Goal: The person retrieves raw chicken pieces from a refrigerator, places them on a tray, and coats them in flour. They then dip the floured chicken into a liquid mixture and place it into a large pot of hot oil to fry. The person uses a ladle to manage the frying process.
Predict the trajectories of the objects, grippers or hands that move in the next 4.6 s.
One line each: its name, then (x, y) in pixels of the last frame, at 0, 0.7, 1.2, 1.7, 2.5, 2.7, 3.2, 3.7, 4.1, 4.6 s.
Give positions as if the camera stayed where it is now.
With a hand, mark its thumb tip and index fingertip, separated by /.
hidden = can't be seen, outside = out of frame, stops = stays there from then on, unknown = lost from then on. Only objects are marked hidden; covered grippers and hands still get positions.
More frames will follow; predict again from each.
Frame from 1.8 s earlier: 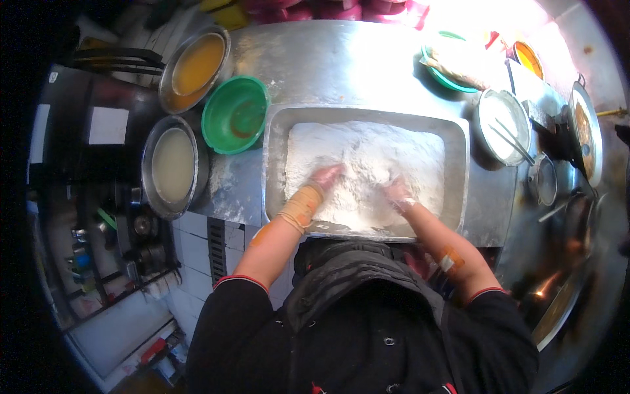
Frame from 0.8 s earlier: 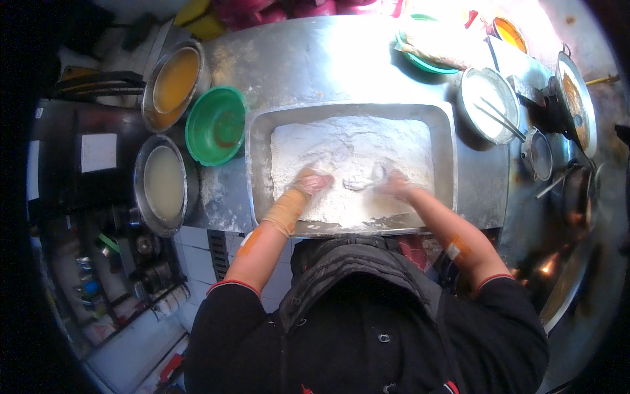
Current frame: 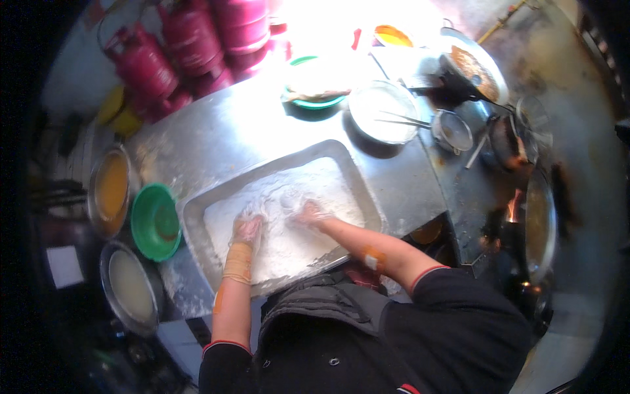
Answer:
bunch of raw chicken drumsticks: (281, 209) (279, 225) (283, 222) (282, 225) (280, 222) (286, 230) (285, 215) (286, 212) (280, 220) (267, 221)
left hand: (262, 218)/(256, 211) (265, 228)/(259, 217) (268, 223)/(263, 221) (253, 239)/(244, 235) (280, 231)/(265, 217) (269, 231)/(263, 223) (289, 234)/(262, 216) (268, 235)/(255, 213) (257, 225)/(258, 229) (245, 228)/(246, 228)
right hand: (284, 218)/(299, 206) (286, 236)/(291, 220) (287, 221)/(292, 214) (305, 221)/(310, 209) (279, 225)/(282, 226) (284, 222)/(285, 224) (288, 226)/(293, 213) (295, 212)/(296, 194) (290, 225)/(295, 216) (283, 220)/(294, 198)

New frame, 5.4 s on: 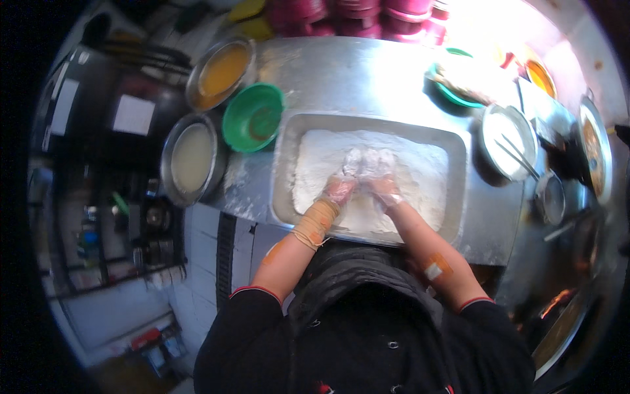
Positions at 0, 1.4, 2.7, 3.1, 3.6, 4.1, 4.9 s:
round perforated steel colander: (192, 158) (191, 158) (198, 159) (188, 156) (192, 157) (259, 131) (379, 171)
bunch of raw chicken drumsticks: (367, 164) (194, 161) (196, 163) (183, 153) (184, 154) (236, 121) hidden
left hand: (357, 181)/(355, 171) (174, 172)/(172, 166) (178, 173)/(176, 169) (163, 170)/(163, 166) (162, 169)/(161, 167) (207, 141)/(207, 133) (313, 165)/(316, 159)
right hand: (357, 174)/(374, 153) (218, 137)/(222, 133) (211, 130)/(217, 128) (202, 128)/(207, 120) (207, 130)/(214, 123) (312, 120)/(319, 109) (425, 203)/(431, 204)

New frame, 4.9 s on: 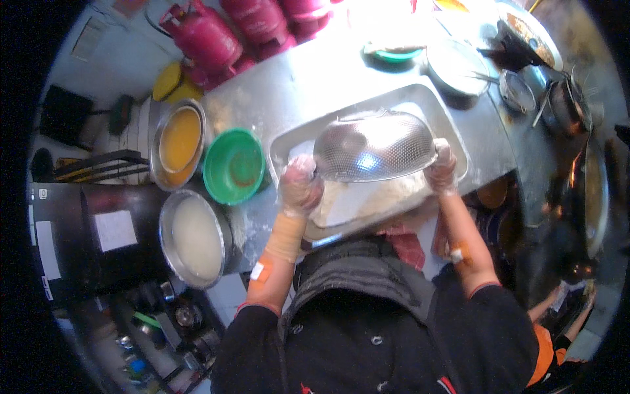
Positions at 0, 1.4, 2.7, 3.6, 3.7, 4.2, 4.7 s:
round perforated steel colander: (374, 147) (185, 235) (190, 237) stops
bunch of raw chicken drumsticks: hidden (312, 181) (366, 168) (360, 157) (358, 156) (362, 173) (353, 168)
left hand: (318, 171)/(318, 164) (188, 232)/(185, 224) (368, 179)/(355, 162) (338, 163)/(340, 159) (340, 165)/(342, 162) (369, 184)/(362, 162) (349, 171)/(350, 152)
right hand: (427, 150)/(433, 147) (253, 173)/(261, 160) (381, 183)/(370, 155) (346, 170)/(341, 147) (346, 173)/(343, 149) (375, 193)/(361, 163) (355, 192)/(355, 172)

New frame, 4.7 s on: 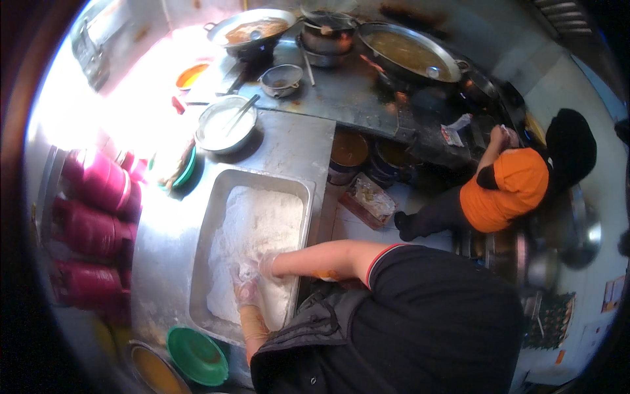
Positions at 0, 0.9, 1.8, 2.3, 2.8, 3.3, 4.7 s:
rectangular steel flour tray: (252, 256) (252, 256) (299, 183) (308, 158) stops
bunch of raw chicken drumsticks: (252, 271) (257, 257) (305, 160) (327, 149) (319, 136) (318, 140) (319, 130)
left hand: (254, 274)/(240, 263) (252, 268)/(244, 258) (296, 175)/(290, 174) (325, 158)/(312, 150) (310, 142)/(304, 136) (312, 147)/(308, 146) (307, 135)/(304, 132)
right hand: (275, 279)/(260, 269) (259, 265)/(253, 250) (306, 152)/(300, 140) (332, 152)/(333, 144) (328, 136)/(333, 139) (322, 149)/(327, 147) (328, 125)/(324, 125)

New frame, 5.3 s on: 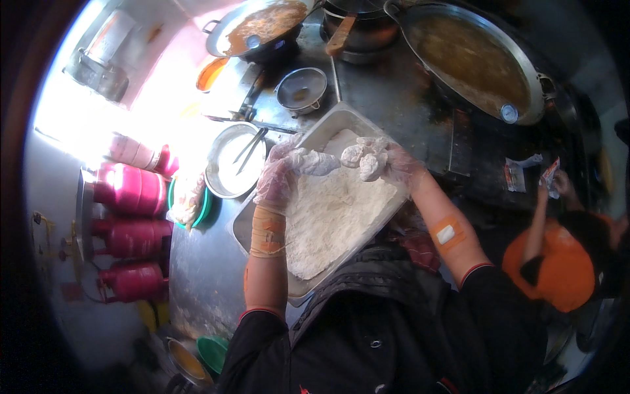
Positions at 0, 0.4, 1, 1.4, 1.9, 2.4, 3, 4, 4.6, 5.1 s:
bunch of raw chicken drumsticks: (345, 160) (338, 190) (330, 190) (349, 194) (354, 193) (333, 199) (324, 199) (335, 188) (321, 198) hidden
left hand: (292, 161)/(296, 141) (319, 191)/(316, 180) (327, 204)/(322, 192) (343, 205)/(342, 197) (341, 210)/(340, 204) (317, 222)/(317, 206) (327, 202)/(323, 194) (337, 189)/(335, 180) (326, 205)/(324, 190) (309, 232)/(298, 222)
right hand: (370, 148)/(361, 143) (354, 195)/(359, 187) (346, 195)/(347, 188) (366, 197)/(364, 190) (364, 193)/(363, 190) (346, 181)/(347, 183) (331, 200)/(323, 189) (342, 188)/(338, 182) (327, 196)/(323, 188) (296, 186)/(292, 172)

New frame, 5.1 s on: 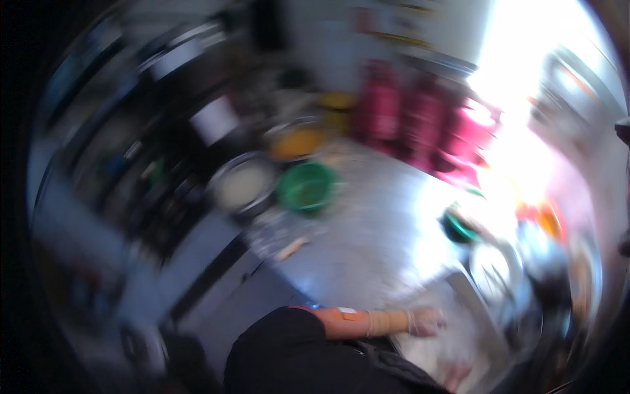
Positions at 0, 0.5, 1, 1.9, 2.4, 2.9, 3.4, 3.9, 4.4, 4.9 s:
rectangular steel flour tray: (451, 335) (451, 335) (451, 335) (451, 335) (438, 347) (438, 345) (438, 343) (439, 343) (441, 346) (426, 331)
left hand: (432, 335)/(443, 327) (403, 315)/(404, 314) (406, 315)/(405, 315) (408, 283)/(413, 271) (417, 291)/(419, 273) (412, 287)/(411, 272) (410, 283)/(408, 268) (412, 283)/(409, 272) (417, 293)/(410, 285) (391, 278)/(385, 267)
right hand: (463, 321)/(472, 316) (386, 242)/(391, 232) (385, 242)/(390, 234) (472, 359)/(480, 354) unknown

